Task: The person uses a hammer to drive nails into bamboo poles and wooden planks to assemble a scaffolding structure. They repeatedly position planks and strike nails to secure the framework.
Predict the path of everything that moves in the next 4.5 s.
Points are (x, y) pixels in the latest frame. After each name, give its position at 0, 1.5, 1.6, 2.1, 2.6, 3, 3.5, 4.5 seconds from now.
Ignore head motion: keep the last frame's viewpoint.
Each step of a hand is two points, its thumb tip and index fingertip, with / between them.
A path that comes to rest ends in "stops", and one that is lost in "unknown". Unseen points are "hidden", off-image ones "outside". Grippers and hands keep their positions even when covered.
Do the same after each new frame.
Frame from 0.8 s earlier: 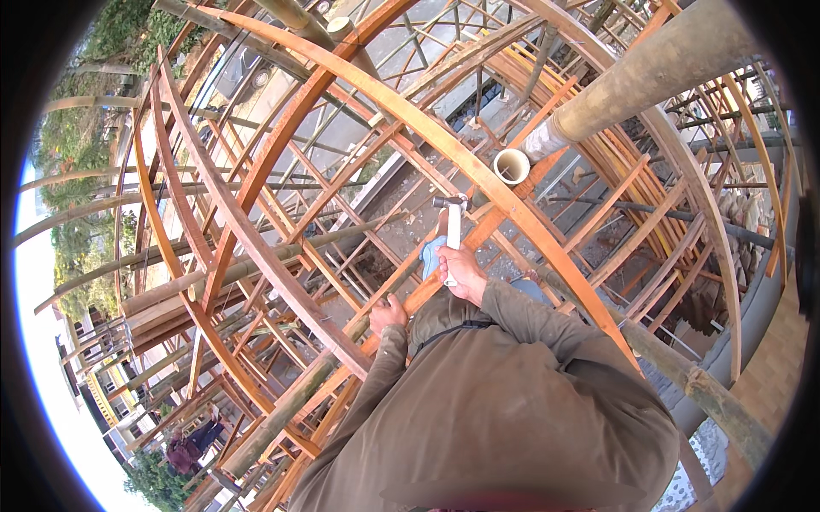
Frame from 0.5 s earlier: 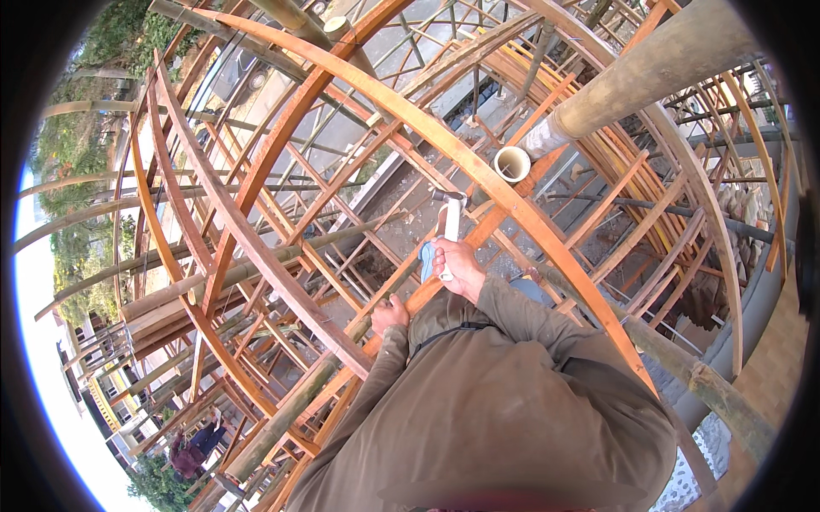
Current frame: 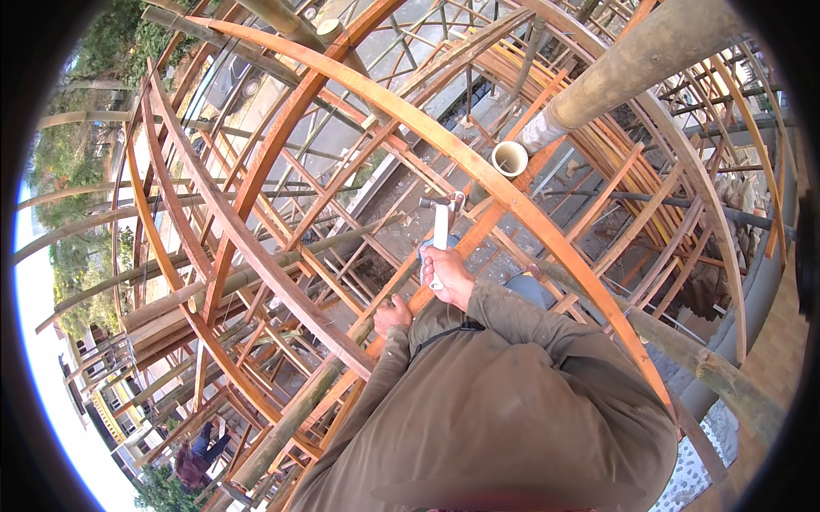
hammer with white handle: (441, 232) (444, 225) (453, 224) (440, 238) (416, 246) (392, 263) (383, 221) (347, 235)
right hand: (421, 249)/(426, 250) (424, 249)/(430, 248) (435, 235)/(438, 237) (467, 253)/(476, 236) (454, 244)/(463, 226) (423, 259)/(421, 235) (392, 206)/(384, 191) (363, 214)/(341, 217)

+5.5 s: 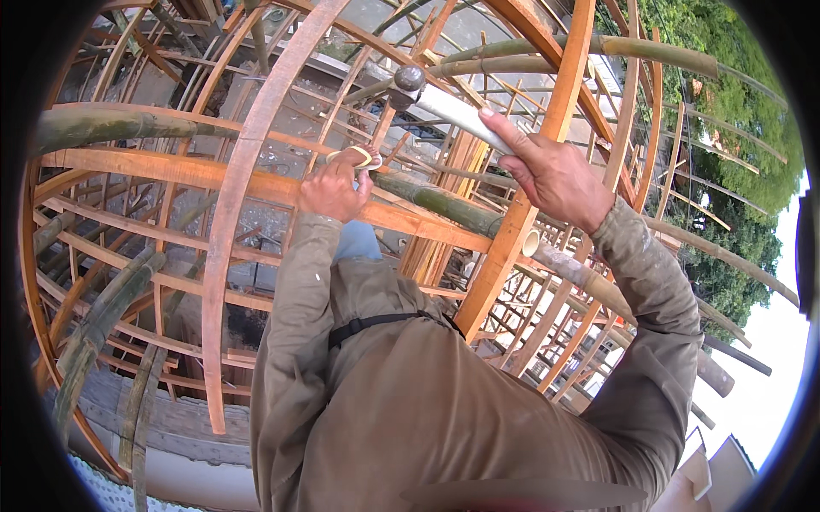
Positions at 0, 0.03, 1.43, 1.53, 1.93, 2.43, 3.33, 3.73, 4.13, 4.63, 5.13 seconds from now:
hammer with white handle: (455, 111) (462, 112) (457, 115) (461, 146) (447, 114) (460, 118) (480, 129) (488, 151) (505, 197) (491, 243) (468, 217)
left hand: (362, 173)/(352, 169) (362, 172)/(352, 168) (357, 165)/(351, 162) (359, 164)/(353, 161) (360, 162)/(342, 168) (360, 159)/(341, 166) (358, 157)/(340, 164) (357, 159)/(340, 165) (355, 158)/(336, 164) (350, 160)/(329, 164) (250, 166)/(222, 176)
right hand: (515, 177)/(496, 137) (515, 179)/(498, 137) (520, 179)/(503, 140) (516, 193)/(496, 156) (514, 176)/(494, 141) (516, 181)/(504, 139) (535, 184)/(518, 153) (535, 193)/(519, 162) (532, 227)/(524, 198) (483, 281)/(496, 253) (462, 260)/(465, 228)

